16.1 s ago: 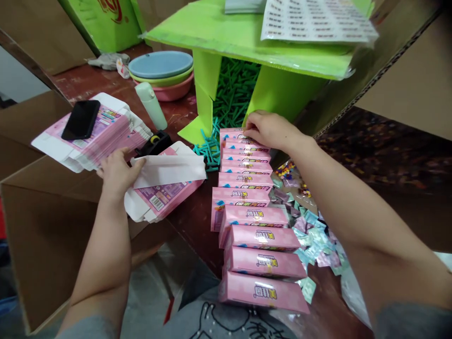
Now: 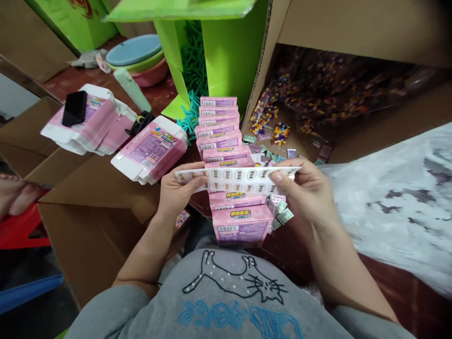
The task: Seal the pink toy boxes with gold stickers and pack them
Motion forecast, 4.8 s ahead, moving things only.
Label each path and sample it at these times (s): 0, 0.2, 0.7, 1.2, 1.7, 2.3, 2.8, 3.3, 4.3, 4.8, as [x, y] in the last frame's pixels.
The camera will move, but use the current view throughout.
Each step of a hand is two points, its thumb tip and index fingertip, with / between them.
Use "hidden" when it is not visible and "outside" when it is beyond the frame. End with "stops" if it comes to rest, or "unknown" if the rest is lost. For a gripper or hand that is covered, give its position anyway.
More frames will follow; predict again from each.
white strip of gold stickers: [237, 179] [236, 180] [236, 182] [232, 185] [237, 186] [228, 181] [218, 187] [215, 187] [212, 228] [211, 222]
left hand: [209, 178]/[202, 168] [207, 174]/[200, 172] [207, 176]/[201, 176] [215, 184]/[215, 177] [219, 180]/[219, 177] [196, 173]/[190, 172] [186, 178]/[181, 178] [184, 178]/[177, 178] [182, 213]/[177, 213] [184, 206]/[178, 208]
right hand: [271, 174]/[274, 168] [268, 174]/[272, 173] [273, 175]/[271, 171] [246, 179]/[249, 182] [240, 182]/[245, 178] [276, 164]/[266, 147] [261, 189]/[264, 178] [271, 178]/[265, 185] [250, 222]/[244, 215] [248, 231]/[246, 226]

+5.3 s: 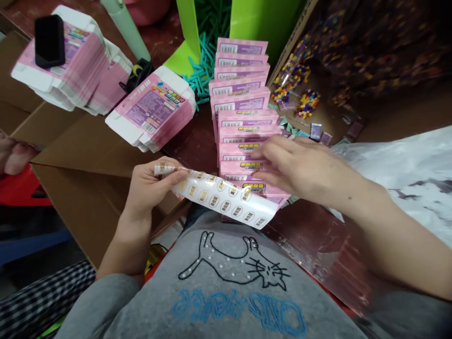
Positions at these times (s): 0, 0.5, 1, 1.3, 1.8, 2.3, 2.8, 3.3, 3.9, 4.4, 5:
white strip of gold stickers: [218, 195] [223, 180] [233, 175] [229, 160] [229, 156] [240, 166] [243, 149] [240, 140] [241, 134] [248, 126] [245, 115]
left hand: [188, 173]/[182, 173] [194, 160]/[186, 161] [199, 157]/[195, 157] [203, 153]/[199, 147] [201, 147]/[196, 150] [204, 151]/[199, 151] [211, 123]/[207, 133] [207, 110]/[207, 126] [206, 105]/[207, 122] [209, 87]/[204, 116] [204, 79]/[203, 108]
right hand: [255, 170]/[254, 166] [261, 175]/[261, 177] [252, 151]/[247, 151] [252, 155]/[260, 158] [259, 144]/[257, 144] [248, 133]/[249, 128] [254, 120]/[257, 126] [247, 112]/[246, 117] [238, 94]/[241, 94] [232, 85]/[236, 92] [230, 77]/[232, 87]

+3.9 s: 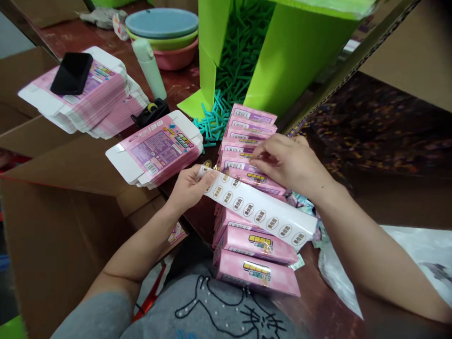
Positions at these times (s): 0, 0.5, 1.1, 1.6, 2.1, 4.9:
white strip of gold stickers: [254, 206] [263, 203] [260, 189] [261, 183] [267, 180] hidden
left hand: [222, 171]/[217, 179] [228, 156]/[216, 175] [223, 145]/[216, 166] [227, 142]/[217, 164] [236, 134]/[221, 155] unknown
right hand: [252, 160]/[254, 159] [252, 161]/[253, 164] [247, 147]/[247, 151] [252, 134]/[257, 132] [247, 133]/[245, 137] unknown

